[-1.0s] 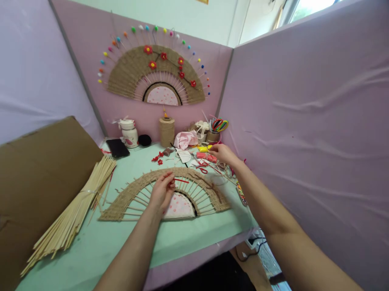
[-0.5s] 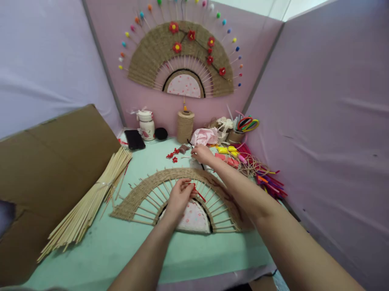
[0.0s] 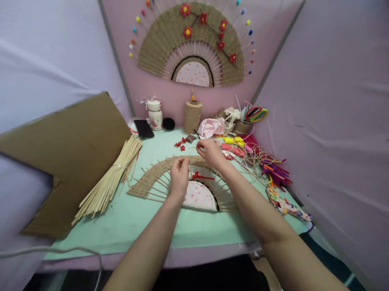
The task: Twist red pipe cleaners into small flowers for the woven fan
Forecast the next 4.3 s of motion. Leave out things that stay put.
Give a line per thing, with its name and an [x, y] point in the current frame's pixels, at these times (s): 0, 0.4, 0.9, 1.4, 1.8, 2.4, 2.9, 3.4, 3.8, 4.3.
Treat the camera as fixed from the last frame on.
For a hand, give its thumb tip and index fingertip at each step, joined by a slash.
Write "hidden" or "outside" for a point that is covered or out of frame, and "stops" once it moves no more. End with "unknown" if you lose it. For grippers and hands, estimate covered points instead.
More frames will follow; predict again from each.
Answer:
small white bundle of flower stamens: [201, 149] [207, 163] [205, 163] [207, 163] [208, 164] [207, 164] [209, 164] [210, 164] [208, 166] [211, 166]
left hand: [187, 159]/[190, 159] [207, 168]/[205, 168] [205, 167]/[204, 164] [205, 170]/[206, 168] [208, 171]/[206, 169] [204, 168]/[205, 166] [204, 170]/[207, 168] [207, 172]/[206, 169] [203, 170]/[205, 169] [210, 171]/[206, 169]
right hand: [199, 148]/[197, 149] [212, 161]/[209, 159] [207, 165]/[205, 166] [206, 167]/[206, 171] [209, 167]/[210, 170] [208, 164]/[207, 167] [209, 168]/[209, 170] stops

